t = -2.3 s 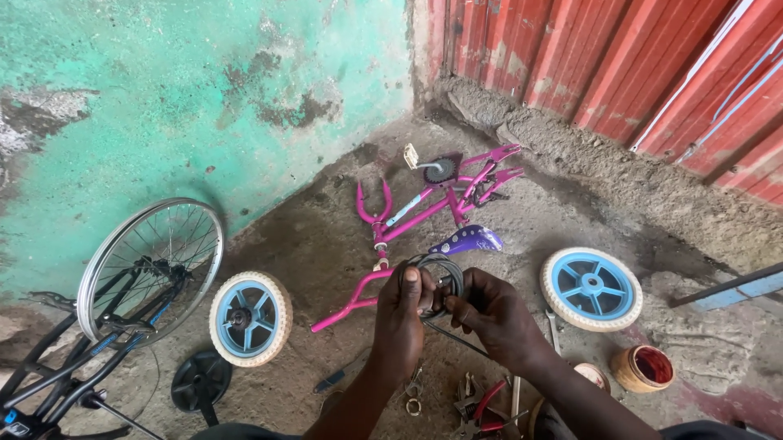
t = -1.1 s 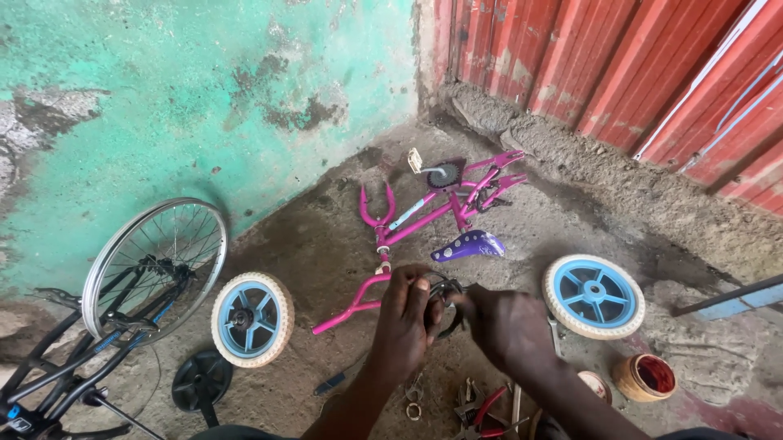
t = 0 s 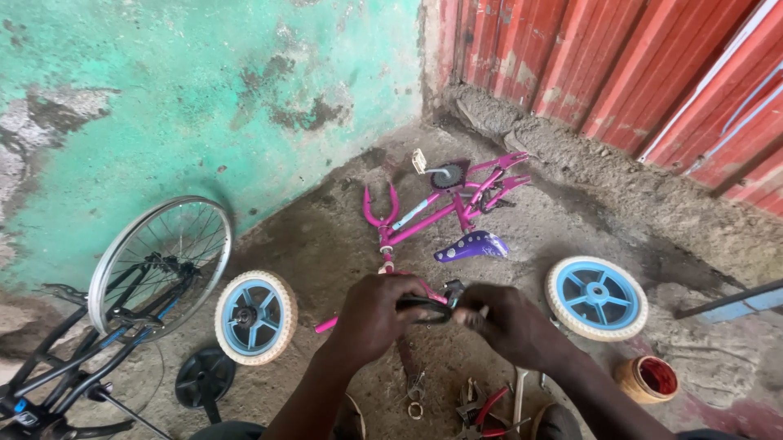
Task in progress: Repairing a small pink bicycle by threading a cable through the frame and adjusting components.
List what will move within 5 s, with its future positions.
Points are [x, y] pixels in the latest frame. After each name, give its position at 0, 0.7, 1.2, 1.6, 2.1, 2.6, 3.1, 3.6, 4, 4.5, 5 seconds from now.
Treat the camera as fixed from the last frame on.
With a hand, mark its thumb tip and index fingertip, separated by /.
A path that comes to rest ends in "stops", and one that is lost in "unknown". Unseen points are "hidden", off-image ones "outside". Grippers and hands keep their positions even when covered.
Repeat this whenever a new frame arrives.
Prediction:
black brake cable: [428, 310] [455, 321] [454, 315] [404, 309] [435, 281] [452, 277] [472, 297] [455, 289] [457, 305] [446, 341] [442, 287]
left hand: [420, 310]/[425, 302] [447, 293]/[453, 307] [422, 276]/[432, 283] [338, 259]/[349, 254] [399, 264]/[405, 269] [429, 270]/[440, 281] [454, 281]/[471, 303] [454, 298]/[466, 311] [466, 333]/[456, 332] [418, 329]/[406, 333] [415, 269]/[422, 263]
right hand: [455, 321]/[457, 329] [470, 282]/[465, 298] [465, 300]/[442, 315] [473, 298]/[456, 311] [445, 314]/[458, 291] [484, 279]/[482, 274] [490, 289]/[490, 288] [475, 299]/[476, 306] [480, 298]/[469, 298] [478, 333]/[474, 333] [460, 345]/[455, 356]

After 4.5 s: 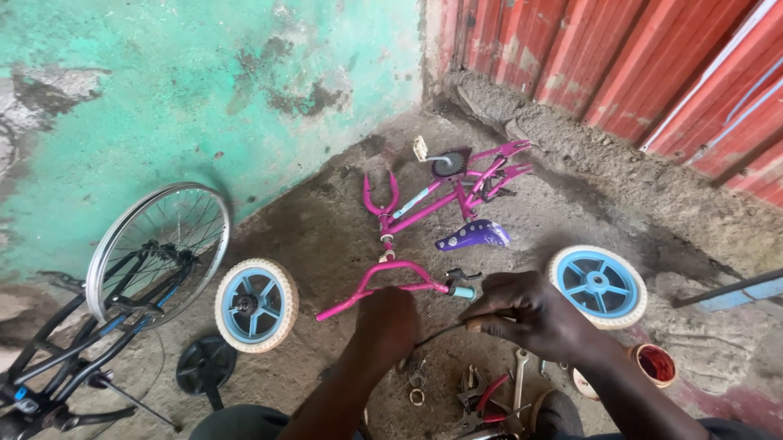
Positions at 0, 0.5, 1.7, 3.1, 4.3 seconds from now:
black brake cable: [440, 331] [437, 278] [462, 271] [494, 281] [466, 275]
left hand: [413, 319]/[400, 324] [409, 260]/[416, 253] [432, 274]/[442, 286] [265, 250]/[267, 240] [440, 258]/[465, 249]
right hand: [473, 323]/[469, 324] [455, 336]/[449, 347] [519, 253]/[499, 264] [719, 208]/[724, 219] [484, 275]/[475, 307]

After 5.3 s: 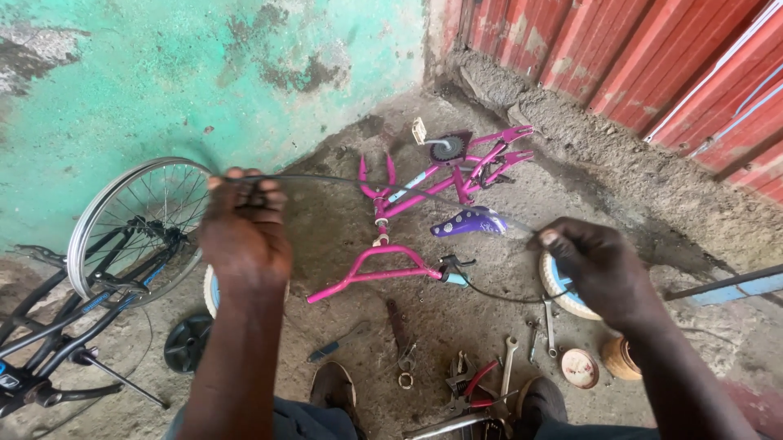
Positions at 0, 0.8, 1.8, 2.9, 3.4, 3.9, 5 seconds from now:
black brake cable: [410, 192] [431, 211] [508, 255] [495, 273] [491, 272] [494, 268] [447, 170]
small pink bicycle frame with purple seat: [425, 196] [425, 196] [427, 195] [442, 181] [442, 186] stops
left hand: [230, 180]/[237, 178] [319, 209]/[323, 208] [395, 285]/[390, 277] [430, 258]/[431, 268] [462, 264]/[457, 265] [461, 267]/[460, 255] [346, 218]/[363, 220]
right hand: [549, 248]/[535, 249] [590, 246]/[581, 241] [557, 260]/[561, 262] [555, 283]/[554, 285] [553, 277]/[551, 282] [555, 275]/[553, 281] [596, 217]/[589, 207]

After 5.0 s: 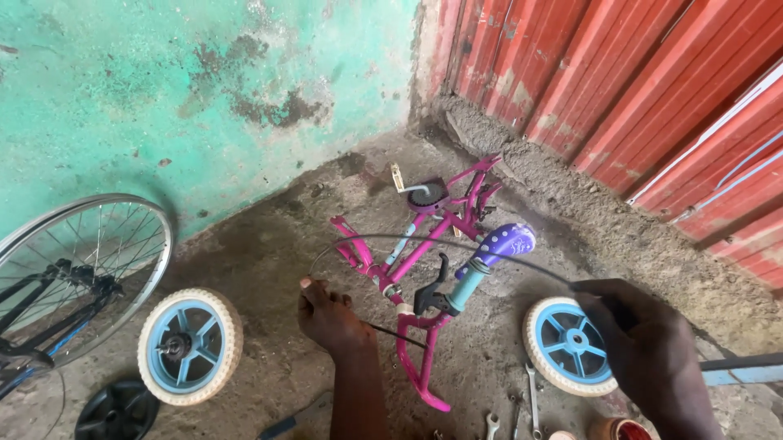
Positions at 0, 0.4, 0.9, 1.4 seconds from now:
black brake cable: [422, 238] [461, 211] [441, 253] [415, 227]
left hand: [306, 282]/[325, 286] [360, 286]/[373, 276] [391, 322]/[398, 312] [389, 347]/[390, 332]
right hand: [586, 308]/[578, 294] [593, 263]/[585, 254] [545, 195]/[542, 199] [474, 235]/[471, 235]

